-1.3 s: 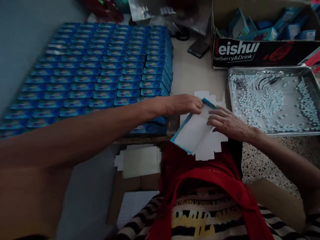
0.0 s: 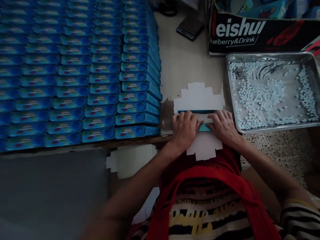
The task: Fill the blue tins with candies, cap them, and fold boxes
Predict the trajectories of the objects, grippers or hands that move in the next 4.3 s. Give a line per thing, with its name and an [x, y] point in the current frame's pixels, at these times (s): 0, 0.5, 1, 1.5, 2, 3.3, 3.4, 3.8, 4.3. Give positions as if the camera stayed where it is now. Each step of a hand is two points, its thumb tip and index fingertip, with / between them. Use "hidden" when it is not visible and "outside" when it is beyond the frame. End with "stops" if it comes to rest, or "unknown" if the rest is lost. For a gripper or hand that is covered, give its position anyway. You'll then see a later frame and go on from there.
blue folding box with white interior: [199, 121] [204, 123] [202, 122] outside outside stops
stack of flat white box blanks: [201, 131] [201, 131] [201, 131] [201, 131] [202, 125] [207, 127] [204, 125] stops
left hand: [203, 121]/[197, 124] [204, 134]/[197, 130] [201, 131]/[195, 132] [197, 91]/[192, 77] [199, 101]/[193, 83] [183, 107]/[189, 93] [177, 106]/[184, 86] [184, 102]/[188, 80] [187, 103]/[187, 85]
right hand: [209, 122]/[210, 121] [210, 132]/[212, 131] [207, 132]/[213, 132] outside [210, 105]/[212, 88] [230, 101]/[230, 93] [226, 99]/[227, 91] [212, 96]/[210, 96] [221, 94]/[212, 87]

